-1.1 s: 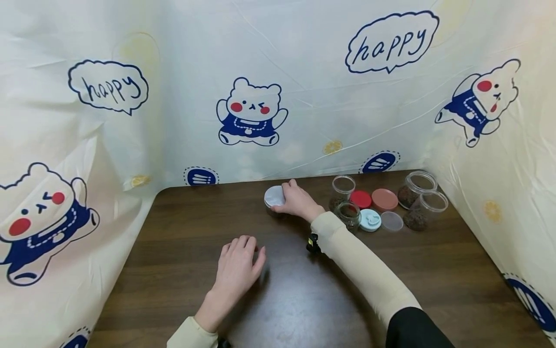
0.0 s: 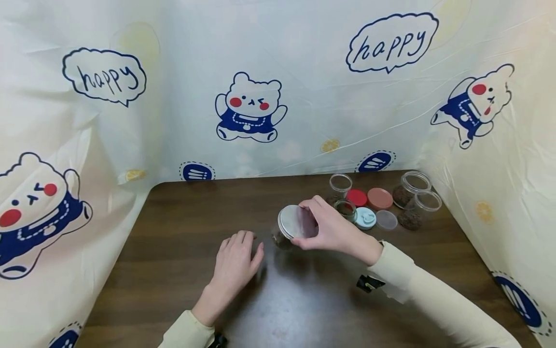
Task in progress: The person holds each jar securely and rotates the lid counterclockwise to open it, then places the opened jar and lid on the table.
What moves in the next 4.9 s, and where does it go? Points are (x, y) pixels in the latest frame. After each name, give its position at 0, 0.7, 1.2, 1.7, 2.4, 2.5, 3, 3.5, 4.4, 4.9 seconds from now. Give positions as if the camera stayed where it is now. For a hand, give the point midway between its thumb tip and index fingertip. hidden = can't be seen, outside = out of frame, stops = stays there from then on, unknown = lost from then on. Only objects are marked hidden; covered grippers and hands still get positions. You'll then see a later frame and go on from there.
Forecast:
silver metal lid: (297, 221) (304, 234) (303, 234) (301, 235) (292, 236) stops
clear jar of coffee beans: (286, 232) (292, 243) (289, 244) (289, 246) (287, 250) stops
left hand: (249, 243) (252, 237) (276, 245) (288, 243) (286, 243) stops
right hand: (289, 226) (297, 238) (296, 238) (293, 240) (289, 232) (287, 232) (273, 238) stops

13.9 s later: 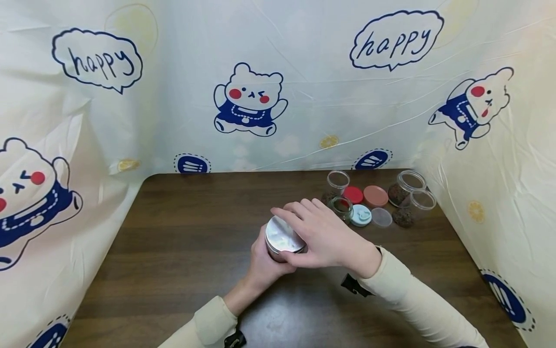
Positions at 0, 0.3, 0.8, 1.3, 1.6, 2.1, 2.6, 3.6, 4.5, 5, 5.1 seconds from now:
silver metal lid: (286, 234) (286, 234) (287, 234) (316, 215) (351, 209) (374, 222) (369, 237) (364, 237) (366, 241) stops
right hand: (268, 233) (268, 234) (269, 234) (303, 212) (339, 208) (367, 221) (360, 241) (354, 241) (351, 231) (325, 233) (319, 236)

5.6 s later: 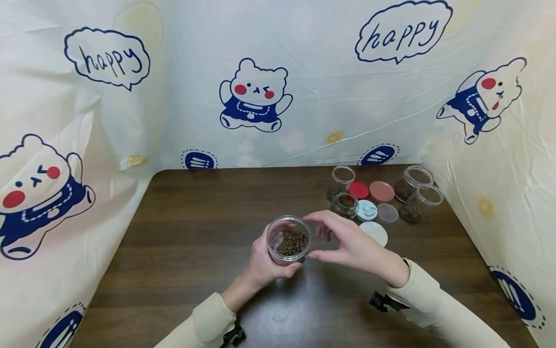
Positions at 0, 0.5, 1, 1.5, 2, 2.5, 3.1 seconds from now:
clear jar of coffee beans: (288, 241) (291, 243) (295, 248) (300, 247) (361, 224) (402, 226) (405, 234)
left hand: (288, 243) (291, 245) (293, 250) (294, 252) (280, 238) (282, 242) (283, 244)
right hand: (298, 239) (291, 240) (293, 245) (301, 244) (360, 223) (402, 225) (406, 234)

